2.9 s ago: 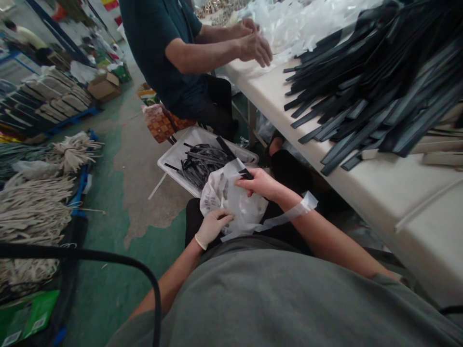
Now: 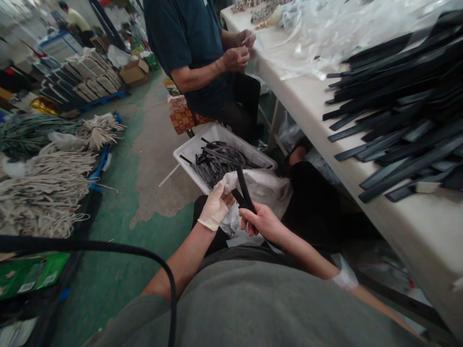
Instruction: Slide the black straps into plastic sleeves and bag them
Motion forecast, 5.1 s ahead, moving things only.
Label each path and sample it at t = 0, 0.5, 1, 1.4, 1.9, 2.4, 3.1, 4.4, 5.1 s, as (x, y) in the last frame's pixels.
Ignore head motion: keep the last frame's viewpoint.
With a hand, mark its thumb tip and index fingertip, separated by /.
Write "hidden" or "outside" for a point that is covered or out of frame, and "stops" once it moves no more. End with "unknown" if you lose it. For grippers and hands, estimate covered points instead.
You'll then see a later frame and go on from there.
black strap: (245, 205) (251, 215) (238, 200) (235, 200) (234, 189) (230, 207) (227, 209) (243, 206) (236, 251)
black strap: (245, 189) (243, 190) (240, 185) (240, 193) (245, 185) (235, 197) (236, 202) (229, 199) (267, 163)
clear plastic sleeve: (229, 193) (228, 193) (215, 180) (187, 167) (169, 164) (192, 188) (197, 192) (223, 202) (231, 252)
clear plastic sleeve: (344, 277) (333, 267) (344, 273) (359, 287) (356, 278) (336, 273) (343, 276) (333, 271) (326, 252)
left hand: (223, 181)/(225, 188) (236, 191)/(236, 194) (233, 189)/(235, 194) (198, 168)/(203, 171) (189, 161)/(195, 162) (211, 191)/(213, 193) (207, 190)/(210, 193) (225, 198)/(234, 201) (235, 216)/(242, 214)
right hand: (239, 210)/(243, 216) (237, 209)/(239, 213) (241, 204)/(245, 212) (248, 216)/(247, 221) (244, 204)/(251, 214) (236, 215)/(240, 223) (238, 214)/(246, 225) (239, 211)/(233, 211) (262, 182)/(258, 181)

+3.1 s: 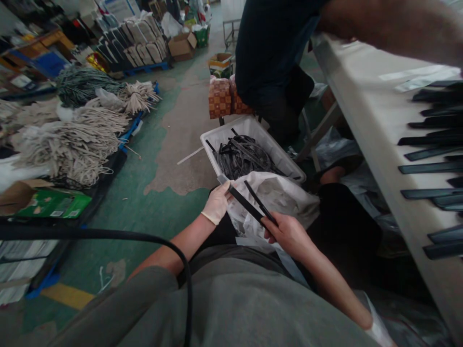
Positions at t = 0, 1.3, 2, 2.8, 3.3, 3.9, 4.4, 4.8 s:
black strap: (250, 207) (268, 210) (251, 252) (279, 224) (275, 157) hidden hidden hidden
black strap: (260, 203) (258, 199) (313, 173) (349, 171) (353, 154) (317, 200) (311, 159) (327, 160)
clear plastic sleeve: (223, 181) (245, 199) (243, 251) hidden hidden hidden hidden hidden
clear plastic sleeve: (376, 326) (368, 317) (360, 292) (385, 316) (346, 273) (304, 171) (324, 186) (296, 185)
left hand: (233, 182)/(235, 186) (248, 195)/(257, 201) (257, 217)/(262, 218) unknown
right hand: (260, 216)/(265, 230) (265, 215)/(258, 212) (301, 193)/(293, 190) (327, 192)/(317, 189) (330, 173)/(332, 166) (307, 197)/(296, 197) (296, 179)/(296, 183) (304, 168)/(304, 175)

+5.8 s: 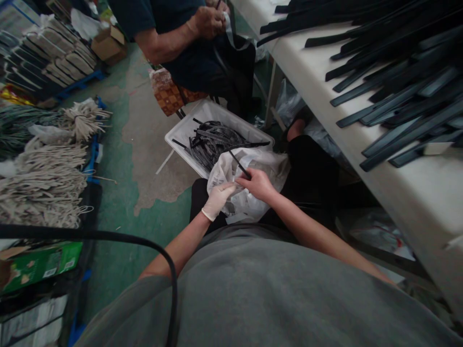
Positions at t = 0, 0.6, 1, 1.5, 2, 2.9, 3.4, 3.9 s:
black strap: (242, 169) (241, 162) (241, 159) (241, 188) (233, 200) (233, 192) (224, 188) (228, 191)
clear plastic sleeve: (235, 188) (237, 189) (212, 158) (190, 180) (200, 184) (198, 182) (189, 184) (192, 189)
left hand: (239, 188)/(240, 188) (249, 210)/(245, 211) (202, 164)/(203, 168) (196, 176)/(199, 181) (211, 177)/(214, 182) (221, 182)/(222, 189) (215, 183)/(217, 186) (212, 189)/(217, 191)
right hand: (237, 179)/(241, 181) (240, 168)/(243, 171) (241, 171)/(241, 177) (246, 197)/(245, 207) (241, 209)/(243, 219) unknown

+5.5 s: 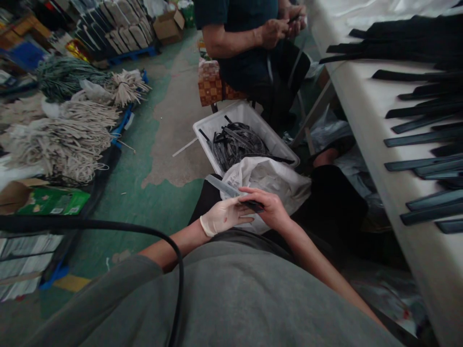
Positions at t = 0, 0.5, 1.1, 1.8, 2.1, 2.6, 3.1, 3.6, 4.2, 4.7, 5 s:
black strap: (246, 200) (247, 233) (263, 215) (260, 182) (256, 143) hidden hidden hidden hidden hidden hidden
black strap: hidden hidden hidden (344, 154) (340, 155) (312, 190) (313, 189) (302, 167) (303, 158) (289, 192) (261, 211)
clear plastic sleeve: (223, 187) (233, 220) (247, 228) (242, 179) (248, 139) hidden hidden hidden hidden hidden hidden
clear plastic sleeve: hidden hidden hidden hidden hidden (256, 202) (265, 165) (269, 185) (274, 192) (193, 141) (206, 157)
left hand: (240, 198)/(249, 199) (202, 169)/(207, 166) (263, 196)/(267, 193) (234, 142)/(239, 151) (233, 117)/(226, 113) (254, 218)/(253, 215) (273, 172)/(270, 174) (269, 193)/(267, 199) (264, 230)/(265, 229) (163, 112)/(170, 113) (224, 158)/(224, 168)
right hand: (249, 203)/(239, 201) (290, 225)/(282, 231) (273, 176)/(266, 175) (322, 145)/(316, 141) (329, 145)/(322, 151) (299, 186)/(291, 188) (302, 181)/(281, 191) (284, 164)/(282, 168) (285, 155)/(286, 160) (279, 185)/(273, 189) (248, 213)/(244, 217)

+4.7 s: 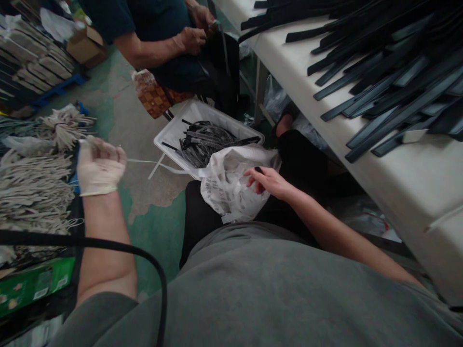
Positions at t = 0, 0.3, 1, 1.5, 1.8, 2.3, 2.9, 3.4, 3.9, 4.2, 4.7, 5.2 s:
black strap: (258, 173) (240, 202) (243, 196) (243, 195) (246, 195) (245, 198) (245, 199) (237, 187) (238, 196) (238, 198) (243, 195) (239, 199)
clear plastic sleeve: (148, 162) (168, 173) (216, 179) (219, 179) (224, 183) (227, 185) (224, 188) (222, 189) (221, 186) (219, 186) (216, 185) (213, 186)
left hand: (99, 146)/(106, 145) (187, 166)/(192, 176) (233, 183)/(237, 188) (237, 185)/(243, 196) (228, 183)/(234, 184) (238, 188)/(245, 191) (225, 190)/(224, 192) (238, 204)/(239, 208) (228, 193)/(230, 190) (225, 189)/(224, 190) (220, 183)/(219, 189) (224, 188)/(221, 192)
right hand: (247, 170)/(244, 176) (229, 209)/(228, 214) (228, 204)/(230, 205) (229, 206)/(236, 207) (235, 204)/(236, 205) (234, 209)/(240, 211) (238, 207)/(238, 212) (228, 194)/(233, 197) (233, 204)/(231, 207) (234, 203)/(236, 206) (254, 202)/(261, 214) (248, 203)/(254, 212)

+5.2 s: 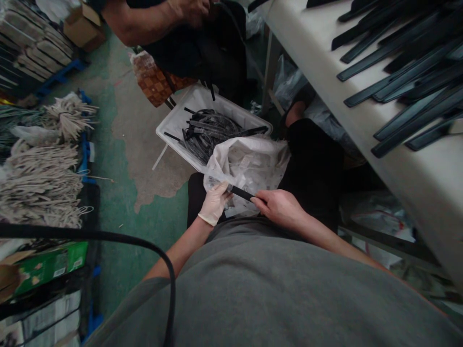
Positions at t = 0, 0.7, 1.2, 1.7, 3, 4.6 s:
black strap: (244, 194) (214, 185) (222, 188) (219, 194) (240, 210) (214, 128)
clear plastic sleeve: (216, 179) (190, 174) (177, 177) (193, 190) (223, 205) hidden
left hand: (228, 181)/(225, 185) (218, 189)/(219, 189) (204, 183)/(201, 184) (215, 193)/(216, 194) (184, 183)/(195, 180) unknown
right hand: (254, 198)/(260, 208) (231, 195)/(222, 180) (237, 191)/(225, 177) (231, 194)/(221, 183) (259, 191)/(259, 200) (294, 112)/(295, 95)

